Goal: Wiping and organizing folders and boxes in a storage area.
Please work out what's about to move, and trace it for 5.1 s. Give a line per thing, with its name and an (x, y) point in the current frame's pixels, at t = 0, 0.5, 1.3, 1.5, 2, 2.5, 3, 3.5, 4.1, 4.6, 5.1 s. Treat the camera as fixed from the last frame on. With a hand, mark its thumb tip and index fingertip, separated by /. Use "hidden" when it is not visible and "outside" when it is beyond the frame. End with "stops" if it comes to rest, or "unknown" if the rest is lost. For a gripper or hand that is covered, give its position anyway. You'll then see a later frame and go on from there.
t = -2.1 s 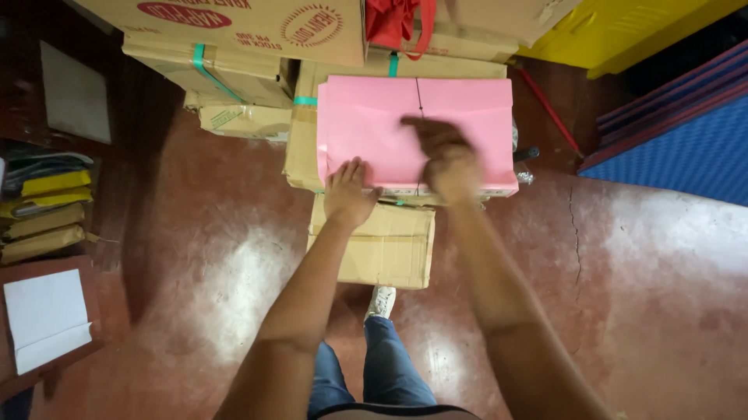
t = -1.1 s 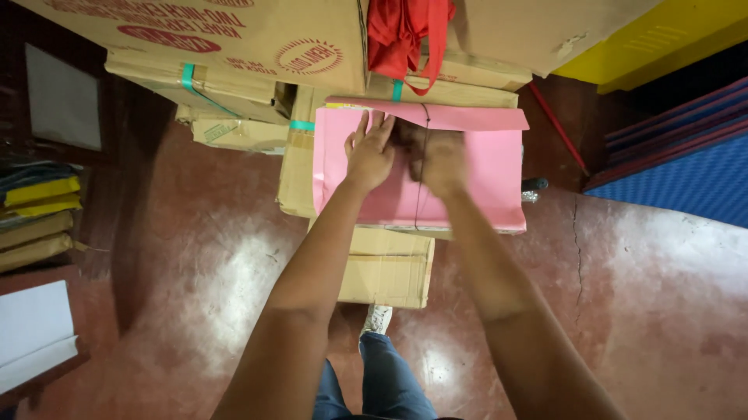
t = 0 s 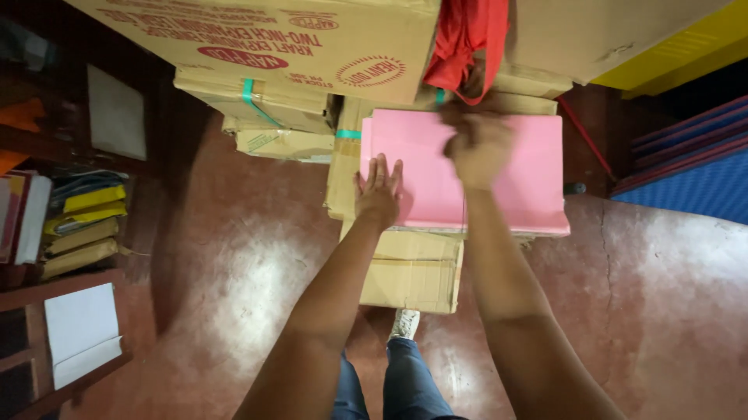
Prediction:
pink expanding folder: (463, 171) (467, 171) (467, 171) (466, 176) (465, 177) (469, 175) (465, 169) (475, 170) (473, 172) (474, 183) (463, 183)
brown cleaning cloth: (467, 123) (446, 122) (419, 175) (409, 166) (496, 168) (474, 202) (564, 219) (394, 195) (410, 196) (542, 221) (511, 216)
left hand: (400, 194)/(399, 163) (402, 200)/(400, 162) (388, 199)/(389, 180) (392, 212)/(381, 195) (428, 236)/(427, 227) (424, 226)/(424, 218) (368, 233)/(356, 201) (374, 240)/(374, 211) (384, 236)/(378, 208) (465, 262)/(492, 224) (469, 248)/(460, 222)
right hand: (452, 135)/(458, 122) (434, 149)/(437, 128) (414, 206)/(419, 183) (398, 203)/(402, 173) (498, 202)/(502, 181) (473, 226)/(473, 214) (552, 234)/(564, 222) (383, 233)/(374, 207) (400, 226)/(392, 209) (532, 253)/(545, 228) (510, 239)/(517, 220)

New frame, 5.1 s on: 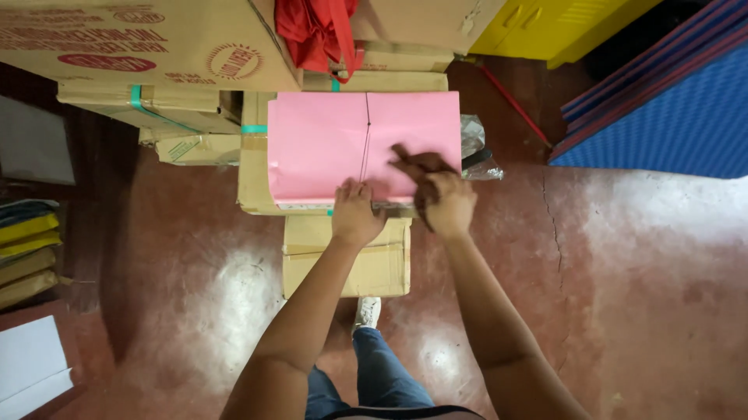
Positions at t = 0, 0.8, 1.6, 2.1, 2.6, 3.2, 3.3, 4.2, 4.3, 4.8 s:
pink expanding folder: (365, 148) (362, 161) (296, 150) (294, 203) (282, 186) (268, 171) (266, 170) (301, 155) (303, 155) (277, 162)
brown cleaning cloth: (423, 175) (458, 165) (320, 131) (314, 167) (386, 223) (340, 172) (336, 179) (389, 133) (406, 138) (301, 127)
left hand: (382, 212)/(371, 187) (394, 119)/(392, 98) (273, 150)/(251, 107) (226, 152)/(243, 137) (223, 149)/(234, 152) (214, 137)/(228, 141) (213, 139)/(224, 143) (205, 117)/(219, 117) (206, 117)/(219, 114) (205, 120)/(201, 104)
right hand: (427, 198)/(428, 177) (463, 179)/(480, 151) (377, 163)/(336, 111) (345, 188)/(337, 181) (402, 245)/(416, 235) (372, 212)/(355, 173) (367, 215)/(357, 176) (407, 172)/(422, 100) (432, 170)/(453, 106) (334, 166)/(329, 113)

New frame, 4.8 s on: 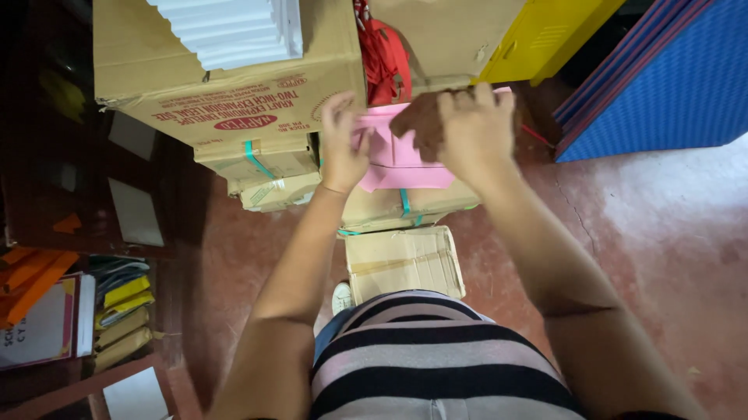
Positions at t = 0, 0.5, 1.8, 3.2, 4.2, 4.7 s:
pink expanding folder: (411, 146) (429, 154) (435, 139) (438, 134) (409, 127) (399, 116)
brown cleaning cloth: (425, 121) (384, 122) (614, 95) (549, 142) (471, 124) (473, 96)
left hand: (364, 126)/(368, 114) (364, 136)/(349, 86) (392, 130)/(379, 112) (389, 107)/(371, 85) (428, 111)/(425, 83) (389, 106)/(402, 84)
right hand: (449, 143)/(445, 109) (407, 123)/(406, 99) (581, 85)/(586, 75) (552, 141)/(565, 128) (463, 115)/(474, 89) (477, 89)/(482, 57)

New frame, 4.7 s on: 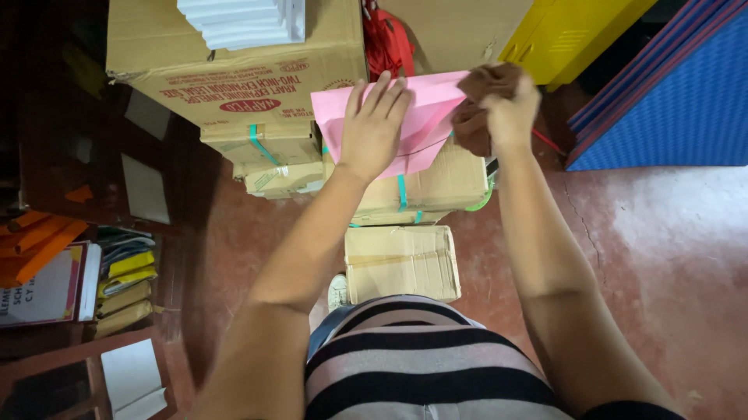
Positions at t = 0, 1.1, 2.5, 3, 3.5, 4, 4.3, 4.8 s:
pink expanding folder: (403, 123) (423, 123) (412, 126) (395, 125) (416, 127) (401, 143) (411, 126) (494, 66)
brown cleaning cloth: (482, 107) (354, 90) (380, 105) (469, 89) (507, 140) (473, 187) (474, 193) (493, 177)
left hand: (393, 112)/(408, 92) (352, 121)/(339, 77) (353, 124)/(345, 96) (359, 132)/(345, 91) (405, 130)/(409, 90) (427, 120)/(413, 105) (451, 103)/(421, 83) (416, 84)/(353, 36)
right hand: (486, 100)/(494, 68) (352, 131)/(343, 93) (366, 136)/(362, 117) (452, 98)/(462, 71) (511, 112)/(531, 93) (452, 171)/(472, 123) (454, 167)/(460, 158) (503, 128)/(505, 126)

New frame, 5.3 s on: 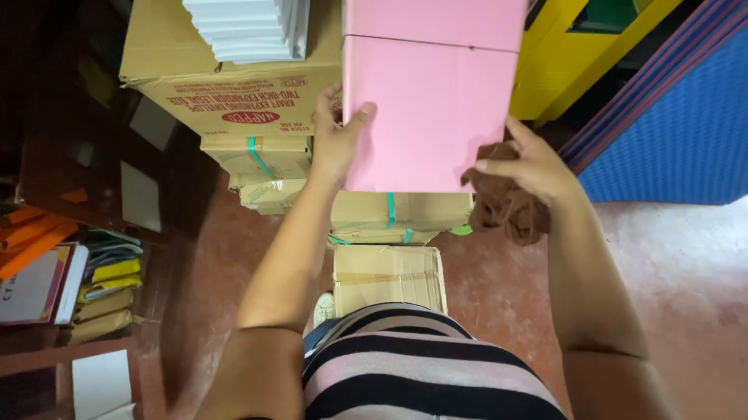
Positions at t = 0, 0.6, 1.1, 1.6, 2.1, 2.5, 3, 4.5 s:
pink expanding folder: (432, 76) (376, 58) outside outside outside outside outside outside
brown cleaning cloth: (507, 198) (477, 138) (394, 22) outside outside outside outside (261, 119)
left hand: (367, 103)/(339, 83) (316, 80)/(290, 30) outside outside outside outside outside (138, 200)/(28, 158)
right hand: (466, 170)/(494, 109) (459, 111)/(478, 53) outside outside outside outside outside (203, 144)/(156, 80)

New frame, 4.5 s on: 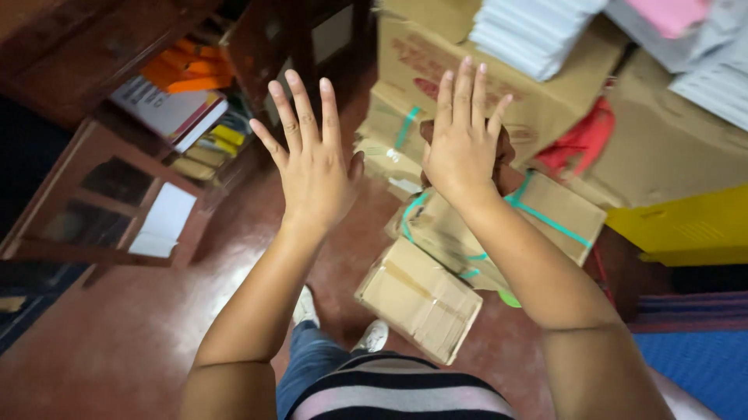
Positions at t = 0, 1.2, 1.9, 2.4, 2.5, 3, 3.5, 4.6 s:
brown cleaning cloth: (500, 157) (243, 254) (225, 263) (195, 272) (194, 270) (200, 274) (213, 295) (225, 283)
maroon school binder with white title cover: (166, 105) (166, 105) (166, 105) (166, 105) (166, 105) (96, 232) (92, 243) (148, 265)
left hand: (357, 157)/(323, 83) (76, 283)/outside (162, 299)/(110, 282) (146, 264)/(116, 274) (139, 261)/(120, 273) (111, 270)/(119, 272) (136, 294)/(142, 296) (165, 316)/(164, 315)
right hand: (430, 139)/(449, 72) (177, 258)/(136, 205) (191, 277)/(155, 248) (187, 259)/(161, 238) (185, 257)/(158, 238) (164, 266)/(140, 253) (189, 285)/(167, 280) (193, 288)/(205, 255)

